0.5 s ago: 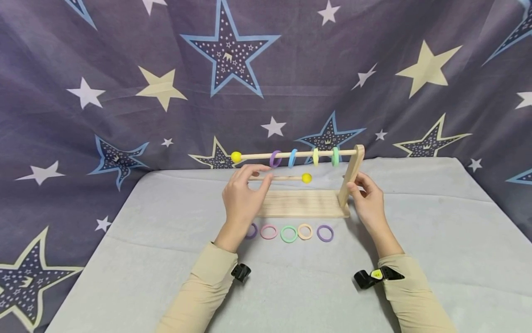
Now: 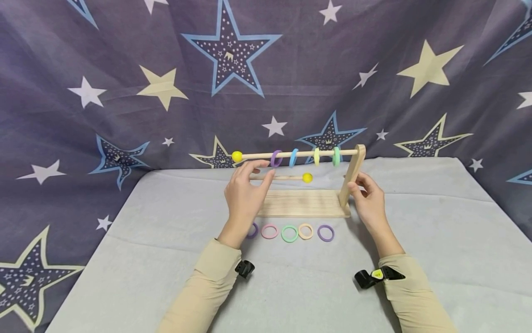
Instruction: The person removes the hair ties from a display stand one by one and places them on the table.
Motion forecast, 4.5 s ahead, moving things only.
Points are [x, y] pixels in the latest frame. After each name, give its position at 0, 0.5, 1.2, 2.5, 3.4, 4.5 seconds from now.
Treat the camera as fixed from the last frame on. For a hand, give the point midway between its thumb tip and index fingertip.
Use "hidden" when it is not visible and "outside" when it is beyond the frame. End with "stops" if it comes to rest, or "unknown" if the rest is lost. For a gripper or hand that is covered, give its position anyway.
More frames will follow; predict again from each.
purple hair tie: [276, 158] [275, 158] [268, 158] [247, 157] [236, 157] [234, 167]
left hand: [266, 167] [267, 165] [258, 164] [239, 165] [230, 165] [231, 174]

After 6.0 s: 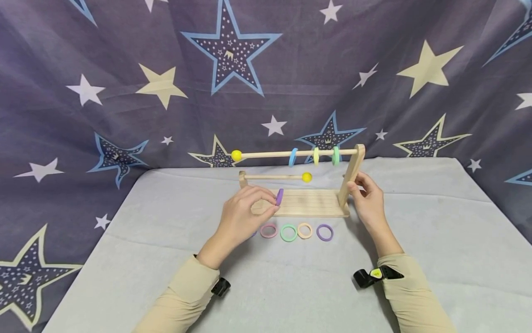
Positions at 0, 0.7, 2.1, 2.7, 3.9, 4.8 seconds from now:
purple hair tie: [279, 197] [300, 219] [322, 243] [323, 245] stops
left hand: [272, 206] [289, 223] [313, 245] [315, 247] [309, 208] [292, 186]

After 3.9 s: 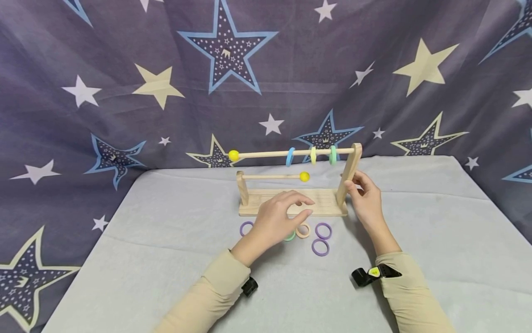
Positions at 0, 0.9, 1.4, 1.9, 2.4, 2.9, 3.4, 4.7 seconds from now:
blue hair tie: [290, 156] [290, 156] [290, 156] [290, 156] [290, 156] [290, 155] [283, 154] [255, 154]
left hand: [307, 207] [290, 185] [281, 175] [280, 167] [282, 164] [281, 163] [274, 163] [249, 163]

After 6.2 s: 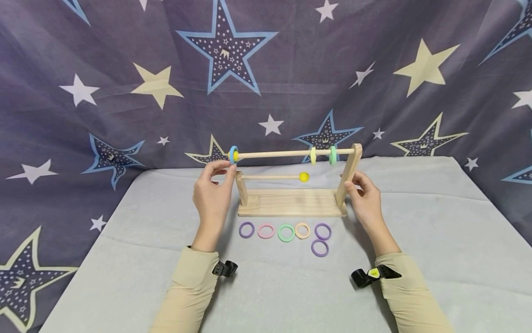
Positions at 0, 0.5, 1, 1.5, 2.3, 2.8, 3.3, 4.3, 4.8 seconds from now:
blue hair tie: [233, 154] [227, 157] [225, 162] [235, 172] [255, 190] [271, 207] [283, 222] [299, 241] [301, 245]
left hand: [227, 164] [222, 165] [220, 169] [229, 182] [247, 199] [260, 214] [271, 228] [287, 244] [288, 246]

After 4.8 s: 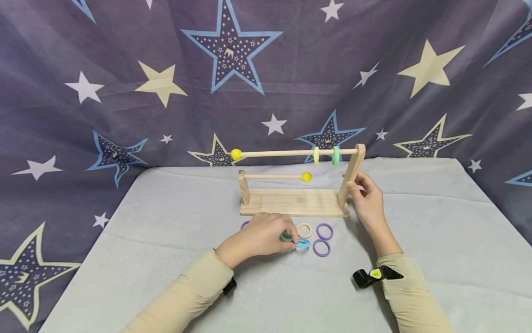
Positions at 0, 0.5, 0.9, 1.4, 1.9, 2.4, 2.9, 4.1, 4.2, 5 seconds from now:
pale yellow hair tie: [316, 154] [316, 154] [316, 154] [316, 154] [316, 154] [316, 154] [316, 154] [313, 155] [311, 155] [298, 156]
left hand: [290, 245] [293, 247] [295, 246] [299, 226] [302, 205] [303, 186] [307, 172] [306, 163] [305, 162] [290, 164]

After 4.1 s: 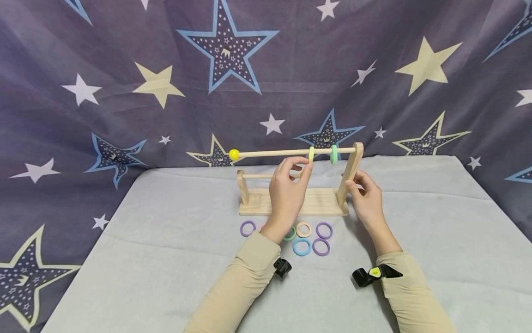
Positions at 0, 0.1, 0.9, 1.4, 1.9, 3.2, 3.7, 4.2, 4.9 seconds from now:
pale yellow hair tie: [311, 154] [309, 154] [296, 155] [285, 155] [272, 155] [247, 156] [242, 156] [237, 155] [231, 154]
left hand: [304, 162] [303, 162] [288, 163] [276, 162] [265, 164] [241, 164] [235, 164] [230, 163] [225, 163]

